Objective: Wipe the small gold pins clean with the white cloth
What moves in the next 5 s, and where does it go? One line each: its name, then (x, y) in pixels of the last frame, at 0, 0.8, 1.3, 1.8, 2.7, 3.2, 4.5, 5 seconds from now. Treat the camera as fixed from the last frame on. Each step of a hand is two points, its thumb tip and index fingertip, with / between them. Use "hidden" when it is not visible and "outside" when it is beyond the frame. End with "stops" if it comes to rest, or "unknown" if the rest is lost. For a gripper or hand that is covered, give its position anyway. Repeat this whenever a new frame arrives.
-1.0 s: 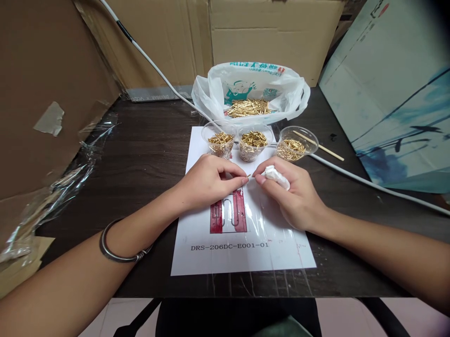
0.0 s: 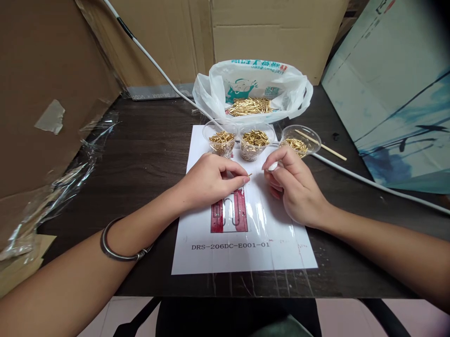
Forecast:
crumpled white cloth: (272, 173) (267, 173) (264, 170) (269, 167) (259, 174) (253, 176) hidden (255, 178)

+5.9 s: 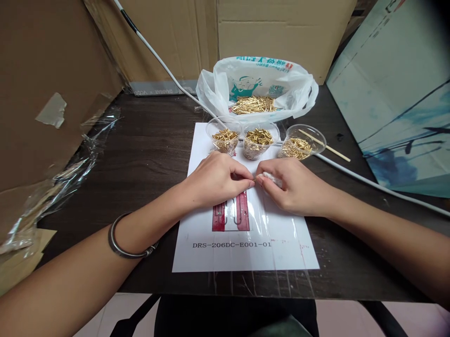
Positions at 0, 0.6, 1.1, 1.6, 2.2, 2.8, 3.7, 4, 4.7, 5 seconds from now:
crumpled white cloth: (267, 176) (265, 173) (264, 174) (270, 172) (279, 168) (283, 174) (241, 132) (229, 120) (266, 144) (291, 160)
small gold pin: hidden hidden hidden hidden (257, 170) (259, 169) (253, 95) hidden hidden hidden
small gold pin: hidden hidden hidden hidden hidden hidden hidden hidden (217, 118) (254, 153)
left hand: (252, 182)/(256, 185) (250, 181)/(254, 185) (250, 182)/(253, 186) (249, 182)/(252, 187) (250, 171)/(252, 178) (252, 172)/(252, 174) (255, 180)/(255, 185) (252, 185)/(238, 195) (257, 177)/(241, 190) (257, 167)/(258, 170)
right hand: (260, 181)/(265, 189) (257, 179)/(264, 188) (258, 181)/(263, 190) (257, 182)/(263, 190) (264, 169)/(267, 180) (264, 173)/(259, 170) (249, 95)/(253, 97) (225, 133)/(224, 132) (222, 118)/(223, 121) (263, 153)/(255, 153)

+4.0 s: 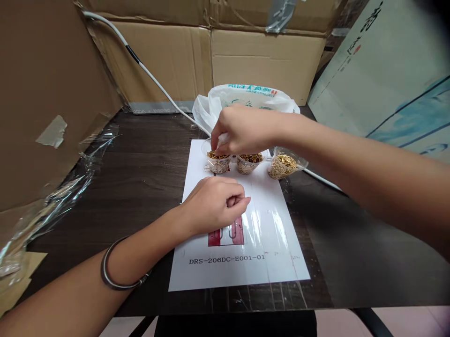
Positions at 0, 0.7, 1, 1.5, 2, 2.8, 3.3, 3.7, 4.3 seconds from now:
crumpled white cloth: (224, 141) (256, 165) (278, 180) (279, 181) hidden hidden (277, 192) (271, 187) (267, 190)
small gold pin: hidden (213, 140) (247, 174) (247, 171) hidden hidden hidden (244, 189) (244, 191)
left hand: (246, 200)/(234, 209) (251, 193)/(236, 205) (249, 185)/(251, 186) (245, 177)/(251, 175) (240, 186)/(242, 187) (242, 188)/(245, 190) (241, 188)/(244, 191) stops
right hand: (220, 152)/(219, 152) (218, 140)/(218, 143) (254, 174)/(247, 174) (255, 179)/(250, 177) (270, 140)/(258, 146) (254, 152)/(251, 155) (252, 186)/(249, 184) (252, 186)/(250, 186) (249, 192)/(247, 191)

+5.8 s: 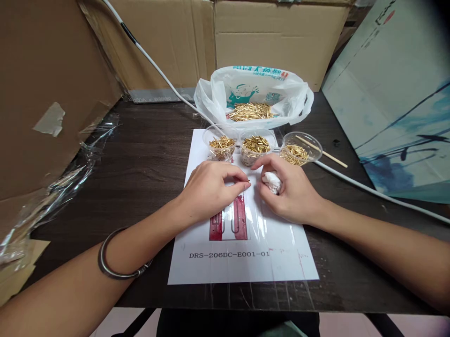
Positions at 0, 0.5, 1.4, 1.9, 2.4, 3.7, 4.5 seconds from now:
crumpled white cloth: (271, 182) (263, 183) (257, 182) (261, 182) stops
right hand: (260, 185)/(254, 172) (255, 188)/(257, 180) (253, 186)/(253, 184) (251, 188)/(253, 182) (250, 186)/(252, 186) stops

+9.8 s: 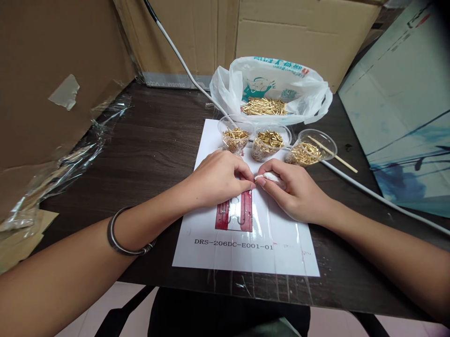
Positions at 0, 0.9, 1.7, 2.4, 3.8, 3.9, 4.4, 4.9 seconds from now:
crumpled white cloth: (271, 177) (271, 178) (269, 177) (268, 178) (283, 173) (285, 174) (286, 179) (284, 184)
small gold pin: hidden hidden hidden hidden (267, 164) (267, 165) (272, 173) hidden
left hand: (255, 183)/(255, 185) (252, 183)/(255, 188) (252, 183)/(254, 187) (252, 183)/(255, 187) (264, 170)/(264, 176) (264, 169)/(264, 176) (260, 179)/(266, 188) (254, 185)/(273, 195)
right hand: (260, 182)/(259, 181) (259, 184)/(258, 181) (259, 183)/(258, 184) (260, 184)/(258, 183) (278, 163)/(277, 172) (279, 163)/(278, 173) (277, 169)/(289, 182) (279, 174)/(253, 160)

